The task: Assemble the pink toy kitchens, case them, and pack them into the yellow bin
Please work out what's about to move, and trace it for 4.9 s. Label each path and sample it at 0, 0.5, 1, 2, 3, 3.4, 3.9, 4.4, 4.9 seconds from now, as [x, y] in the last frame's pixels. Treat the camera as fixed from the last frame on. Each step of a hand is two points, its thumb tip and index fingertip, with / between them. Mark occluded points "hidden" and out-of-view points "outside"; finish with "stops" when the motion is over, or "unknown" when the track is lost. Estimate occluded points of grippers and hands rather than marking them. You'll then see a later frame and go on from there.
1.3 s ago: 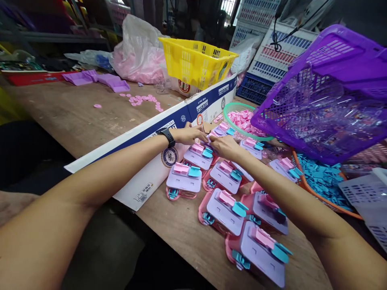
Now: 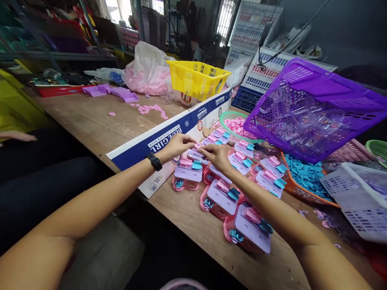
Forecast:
round lilac toy plate: hidden hidden hidden [313, 232] [180, 167] [180, 166] [179, 167] [183, 170] [183, 170]
round lilac toy plate: hidden hidden hidden [302, 229] [302, 229] [302, 229] [302, 229] [302, 228] [299, 215]
left hand: [195, 145]/[197, 146] [180, 155]/[194, 157] [181, 155]/[190, 160] [192, 169]/[198, 163] [170, 179]/[177, 168] [168, 180]/[180, 169] [166, 180]/[179, 170] [178, 184]/[193, 171] [178, 179]/[191, 171]
right hand: [197, 148]/[196, 151] [197, 157]/[194, 160] [197, 159]/[193, 159] [313, 233]/[301, 223] [178, 174]/[179, 173] [180, 175]/[177, 173] [176, 179]/[176, 175] [321, 228]/[307, 214] [308, 220]/[303, 216]

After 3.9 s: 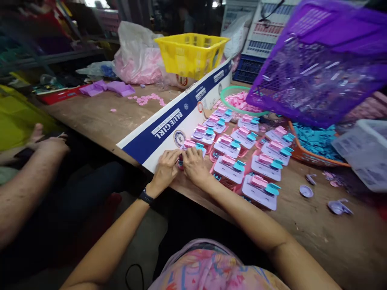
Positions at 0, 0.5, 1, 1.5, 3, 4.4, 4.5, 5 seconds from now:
round lilac toy plate: [306, 191] [307, 188] [306, 178] [247, 118] [242, 124] [241, 117] [241, 119] [244, 121]
left hand: [174, 162]/[183, 152] [184, 164]/[196, 150] [184, 158]/[195, 150] [211, 141]/[222, 139] [213, 143]/[222, 139] [233, 121]/[239, 125] [233, 121]/[239, 125] [239, 123]/[240, 124]
right hand: [183, 160]/[181, 157] [323, 184]/[310, 174] [311, 180]/[307, 177] [251, 120]/[249, 125] [245, 128]/[237, 128] [242, 125]/[243, 126] [243, 126]/[242, 127] [289, 122]/[283, 117]

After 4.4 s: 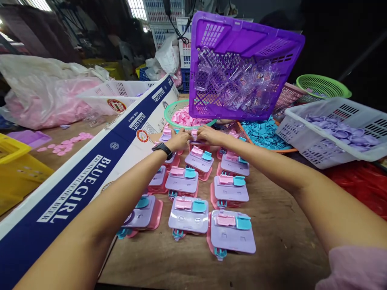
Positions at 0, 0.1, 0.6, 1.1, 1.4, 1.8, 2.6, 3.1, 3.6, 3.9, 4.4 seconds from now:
round lilac toy plate: hidden hidden hidden hidden [213, 158] [190, 155] [191, 155] [193, 156] [194, 158] stops
round lilac toy plate: hidden hidden hidden hidden hidden hidden hidden hidden [309, 197] [288, 201] [275, 219]
left hand: [185, 143]/[194, 144] [185, 143]/[195, 144] [190, 145]/[193, 143] [179, 157]/[188, 152] [176, 162]/[187, 157] [182, 163]/[191, 158] [178, 165]/[190, 166] [189, 163]/[194, 163] [191, 163]/[194, 164] [194, 169]/[201, 161] [195, 246]/[217, 235]
right hand: [198, 144]/[199, 144] [199, 143]/[199, 145] [236, 131]/[230, 127] unknown

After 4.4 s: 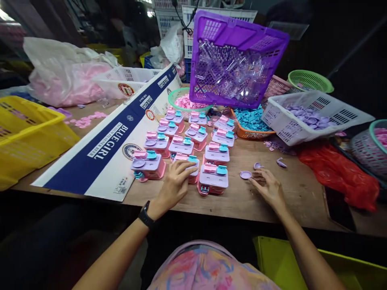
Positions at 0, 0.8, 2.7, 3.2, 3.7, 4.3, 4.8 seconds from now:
round lilac toy plate: [246, 175] [231, 150] [176, 144] stops
round lilac toy plate: [258, 166] [258, 166] [258, 166] [259, 165] [252, 162] [177, 168] [176, 167]
left hand: [186, 175]/[200, 169] [172, 150]/[182, 142] [170, 149]/[177, 148] unknown
right hand: [250, 178]/[250, 174] [234, 154]/[231, 153] [263, 148]/[256, 144] [256, 165]/[255, 166] [247, 166]/[246, 162] [180, 171]/[181, 170] [180, 173]/[176, 171]

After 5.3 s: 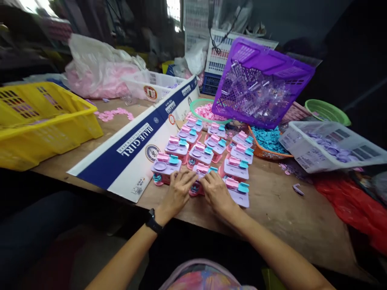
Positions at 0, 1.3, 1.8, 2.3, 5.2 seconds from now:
right hand: [205, 184]/[201, 185] [232, 206]/[222, 197] [332, 182]/[324, 178] [308, 169]/[313, 169] [279, 196]/[273, 192]

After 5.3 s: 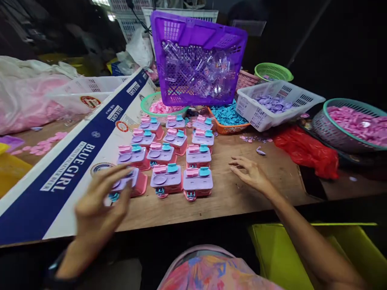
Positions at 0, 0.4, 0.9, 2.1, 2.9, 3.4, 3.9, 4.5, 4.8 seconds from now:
round lilac toy plate: [261, 151] [261, 151] [259, 149] [193, 120] [196, 124] stops
handful of lilac toy plates: hidden hidden hidden hidden hidden hidden [264, 104] [252, 134] [237, 158]
right hand: [231, 168]/[227, 166] [253, 160]/[249, 159] [259, 151]/[255, 152] [194, 126]/[195, 125] [258, 99]/[255, 96] [257, 112]/[254, 109] [260, 112]/[259, 110] [250, 130]/[248, 130] [237, 154]/[233, 154]

